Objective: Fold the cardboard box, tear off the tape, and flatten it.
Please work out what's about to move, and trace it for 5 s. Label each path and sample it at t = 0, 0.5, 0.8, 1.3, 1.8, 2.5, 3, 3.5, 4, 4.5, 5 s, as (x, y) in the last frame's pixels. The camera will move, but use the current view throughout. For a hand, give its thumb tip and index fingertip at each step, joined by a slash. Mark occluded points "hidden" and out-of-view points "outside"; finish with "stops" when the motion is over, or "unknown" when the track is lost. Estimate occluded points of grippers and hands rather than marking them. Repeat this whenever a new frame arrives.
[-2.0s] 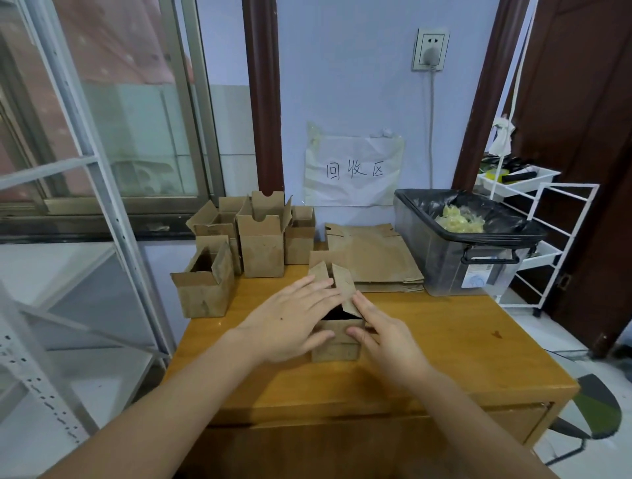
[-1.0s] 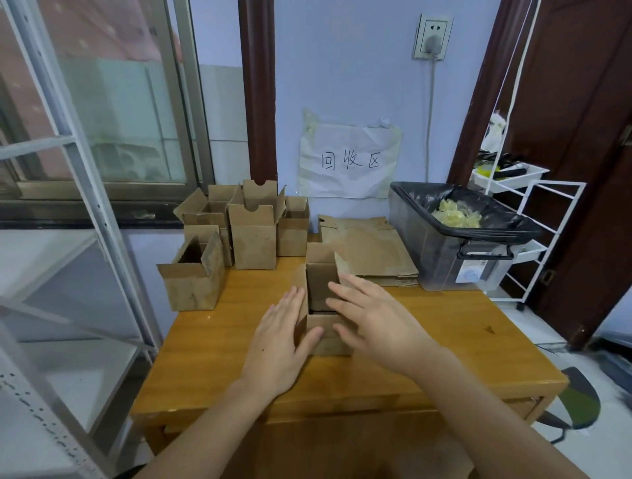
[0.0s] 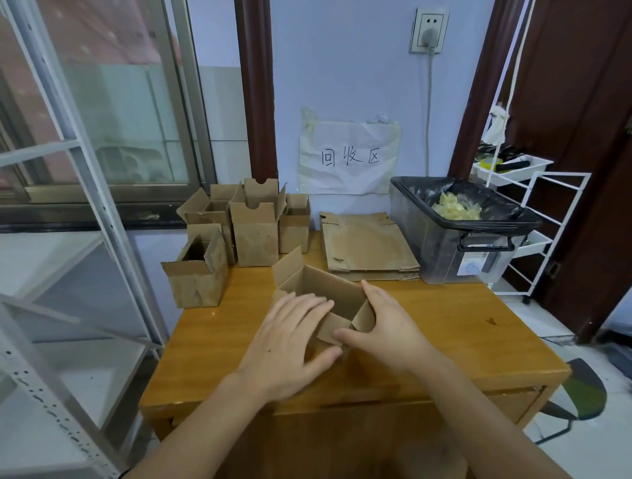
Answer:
small brown cardboard box: (326, 304) (326, 311) (322, 302) (317, 303) (322, 298) (326, 310) (327, 322) (314, 321) (316, 319) stops
left hand: (340, 339)/(333, 298) (322, 305)/(299, 264) (321, 305)/(287, 262) (309, 366)/(261, 311) (299, 333)/(283, 282) (314, 314)/(298, 266) (315, 334)/(301, 290) (314, 349)/(307, 308) (320, 346)/(312, 310) (321, 331)/(312, 309) (316, 349)/(309, 307)
right hand: (333, 329)/(362, 274) (341, 330)/(360, 269) (350, 317)/(369, 277) (352, 349)/(370, 309) (358, 332)/(369, 282) (347, 307)/(352, 276) (353, 309)/(349, 286) (331, 324)/(330, 299) (324, 357)/(330, 310) (327, 338)/(334, 309) (334, 329)/(335, 309)

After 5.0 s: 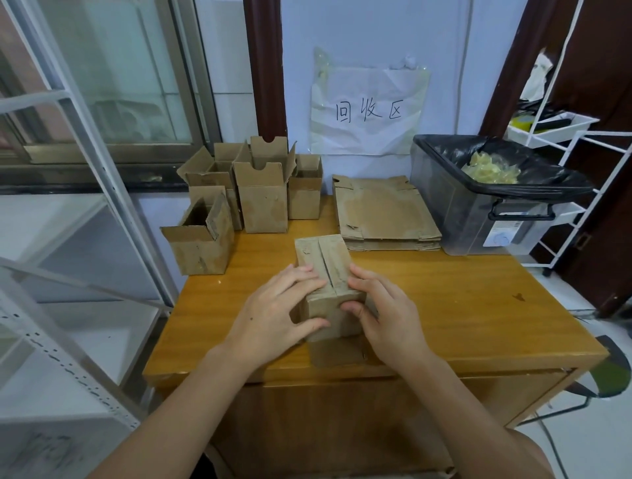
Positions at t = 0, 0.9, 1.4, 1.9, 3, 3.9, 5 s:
left hand: (327, 323)/(319, 279) (335, 326)/(334, 281) (337, 306)/(344, 269) (343, 287)/(342, 268) (347, 288)/(342, 265) (349, 316)/(343, 264) (353, 313)/(337, 267)
right hand: (347, 304)/(348, 282) (359, 289)/(349, 262) (377, 287)/(348, 265) (348, 304)/(343, 267) (364, 275)/(348, 262) (353, 284)/(346, 261) (357, 283)/(348, 267)

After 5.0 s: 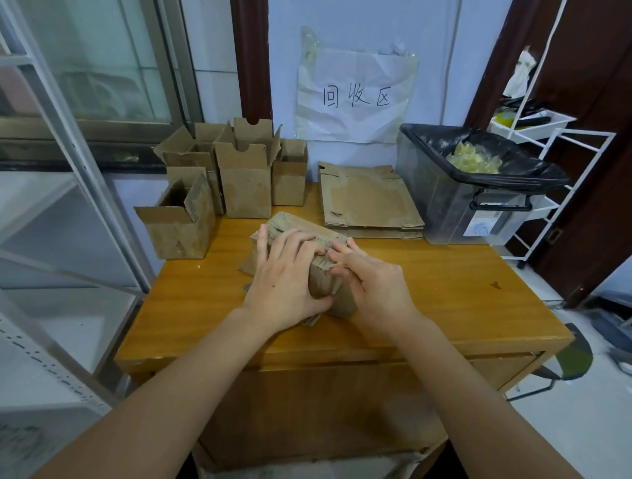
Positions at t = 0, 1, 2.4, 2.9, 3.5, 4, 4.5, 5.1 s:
left hand: (335, 298)/(320, 252) (329, 300)/(318, 248) (323, 303)/(311, 243) (323, 303)/(312, 242) (323, 303)/(311, 244) (323, 305)/(311, 243) (332, 295)/(312, 244) (326, 288)/(314, 246)
right hand: (339, 268)/(331, 252) (336, 272)/(339, 269) (311, 272)/(318, 255) (319, 272)/(324, 258) (328, 281)/(314, 248) (333, 266)/(321, 252) (339, 261)/(331, 250) (331, 273)/(325, 256)

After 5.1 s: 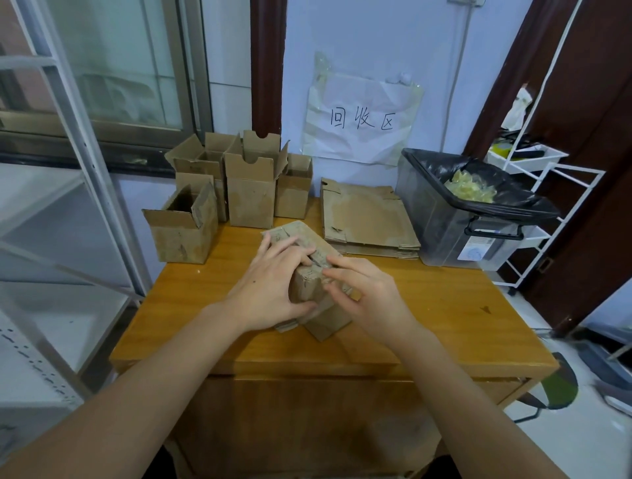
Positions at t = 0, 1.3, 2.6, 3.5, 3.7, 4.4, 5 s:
small brown cardboard box: (308, 276) (306, 277) (307, 278) (305, 277) (304, 277) (300, 272) (296, 271)
left hand: (323, 301)/(314, 259) (317, 300)/(303, 260) (306, 302)/(299, 259) (304, 303)/(298, 259) (301, 301)/(297, 257) (312, 298)/(279, 249) (318, 299)/(275, 252)
right hand: (329, 287)/(325, 270) (334, 274)/(329, 259) (323, 286)/(337, 229) (326, 276)/(323, 270) (329, 276)/(323, 265) (313, 286)/(317, 276) (302, 299)/(314, 279)

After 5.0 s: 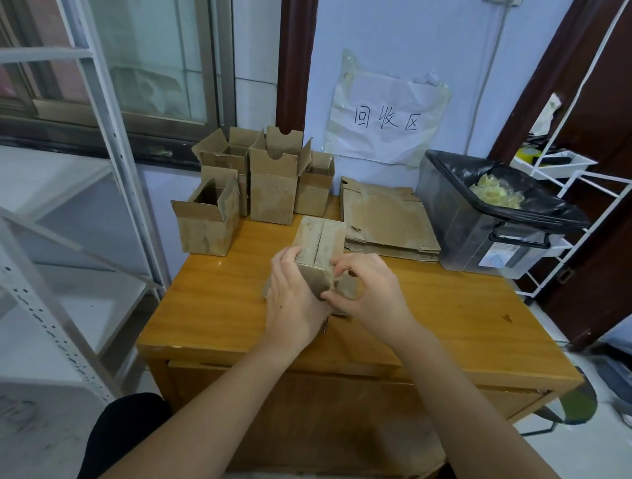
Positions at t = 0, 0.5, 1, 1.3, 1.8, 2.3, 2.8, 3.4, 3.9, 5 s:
left hand: (338, 298)/(297, 248) (341, 298)/(302, 248) (333, 295)/(298, 244) (332, 291)/(298, 243) (334, 295)/(298, 244) (324, 303)/(298, 242) (321, 305)/(299, 241) (321, 303)/(297, 241) (321, 305)/(299, 241) (339, 313)/(303, 246)
right hand: (324, 296)/(336, 277) (342, 283)/(344, 280) (323, 290)/(330, 262) (309, 282)/(323, 267) (327, 283)/(324, 276) (328, 281)/(320, 250) (318, 286)/(307, 271) (330, 265)/(315, 253) (308, 277)/(299, 251) (315, 259)/(305, 250)

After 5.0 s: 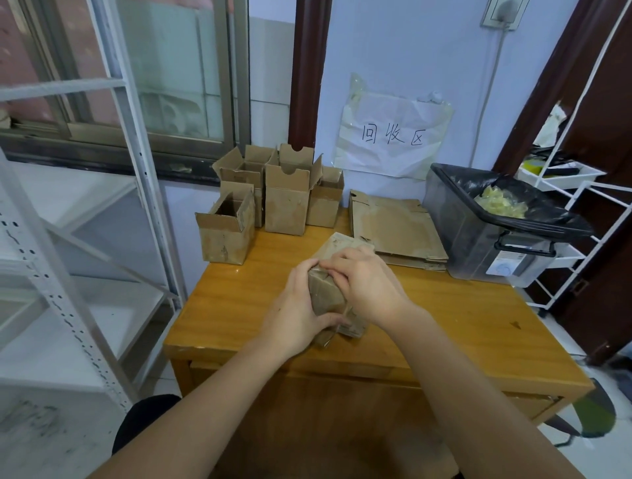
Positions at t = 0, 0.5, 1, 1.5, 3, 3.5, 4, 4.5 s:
left hand: (351, 317)/(316, 254) (345, 315)/(317, 255) (348, 314)/(316, 254) (346, 313)/(317, 255) (339, 310)/(316, 259) (344, 313)/(318, 261) stops
right hand: (328, 265)/(318, 257) (327, 305)/(331, 264) (326, 286)/(336, 269) (325, 279)/(338, 280) (318, 287)/(337, 283) (330, 286)/(337, 281) (333, 301)/(339, 280) (339, 291)/(340, 274)

